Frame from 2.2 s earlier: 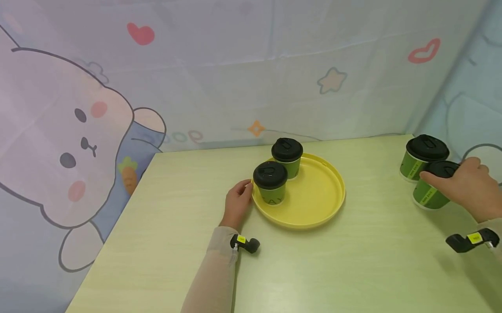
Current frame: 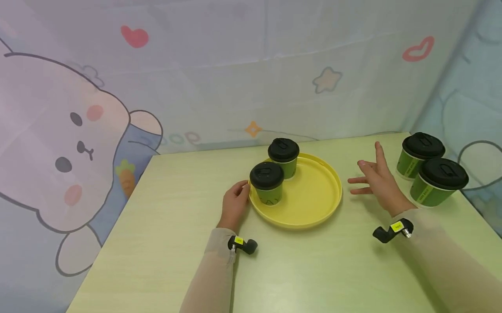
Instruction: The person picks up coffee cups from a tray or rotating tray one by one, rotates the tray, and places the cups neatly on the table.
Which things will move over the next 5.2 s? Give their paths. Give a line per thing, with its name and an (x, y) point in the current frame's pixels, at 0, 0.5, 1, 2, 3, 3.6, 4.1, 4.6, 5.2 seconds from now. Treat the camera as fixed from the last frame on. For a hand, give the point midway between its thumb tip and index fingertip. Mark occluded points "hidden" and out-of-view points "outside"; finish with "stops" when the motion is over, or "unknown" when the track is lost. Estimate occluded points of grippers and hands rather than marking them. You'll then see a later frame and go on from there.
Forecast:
left hand: (249, 181) (248, 181) (248, 181) (248, 180) (225, 156) (323, 192) (323, 212) (321, 214) (315, 217)
right hand: (361, 151) (346, 168) (339, 173) (330, 182) stops

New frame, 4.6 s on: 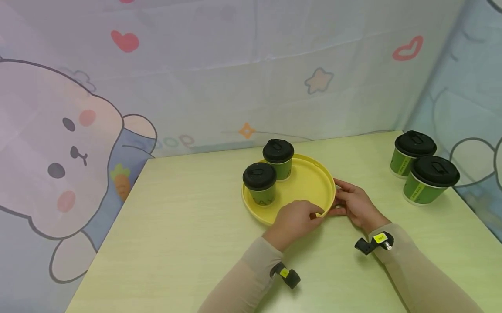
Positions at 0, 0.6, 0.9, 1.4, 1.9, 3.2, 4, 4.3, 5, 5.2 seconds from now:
green coffee cup with black lid: (278, 158) (282, 158) (284, 158) (287, 157) (289, 157) (290, 158) (295, 158) (296, 159) stops
green coffee cup with black lid: (260, 183) (259, 180) (259, 179) (259, 177) (260, 175) (260, 174) (262, 171) (262, 170) stops
left hand: (316, 214) (309, 217) (307, 218) (302, 220) (299, 222) (315, 216) (307, 219) (303, 220) (297, 221) (295, 222)

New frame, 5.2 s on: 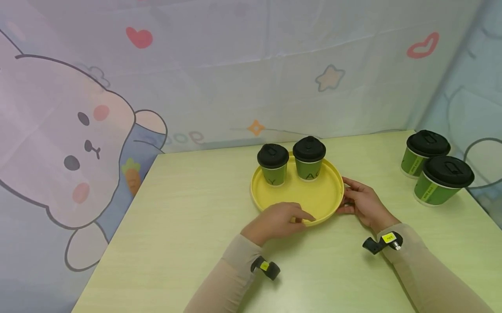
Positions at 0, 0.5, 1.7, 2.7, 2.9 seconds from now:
left hand: (304, 219) (300, 220) (252, 175) stops
right hand: (333, 181) (334, 181) (335, 182) (328, 123) (309, 126)

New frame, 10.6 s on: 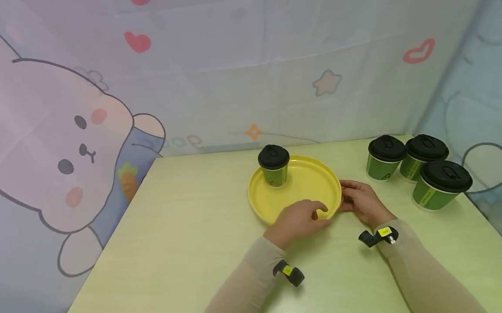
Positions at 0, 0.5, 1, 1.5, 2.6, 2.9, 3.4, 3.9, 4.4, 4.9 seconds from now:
green coffee cup with black lid: (274, 165) (276, 164) (280, 162) (284, 161) (285, 160) (287, 160) (291, 160) (295, 160) (298, 160) (300, 161)
left hand: (322, 214) (316, 220) (307, 224) (299, 225) (321, 216) (317, 217) (309, 221) (302, 222) (297, 223) (292, 223)

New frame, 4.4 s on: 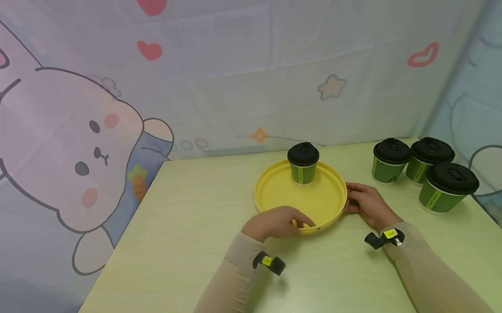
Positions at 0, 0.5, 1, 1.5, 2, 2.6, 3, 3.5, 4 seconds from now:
left hand: (302, 225) (298, 225) (294, 225) (288, 224) (267, 169) (255, 177) stops
right hand: (336, 185) (336, 185) (336, 186) (336, 186) (336, 185) (336, 185) (336, 185) (339, 171) (315, 130)

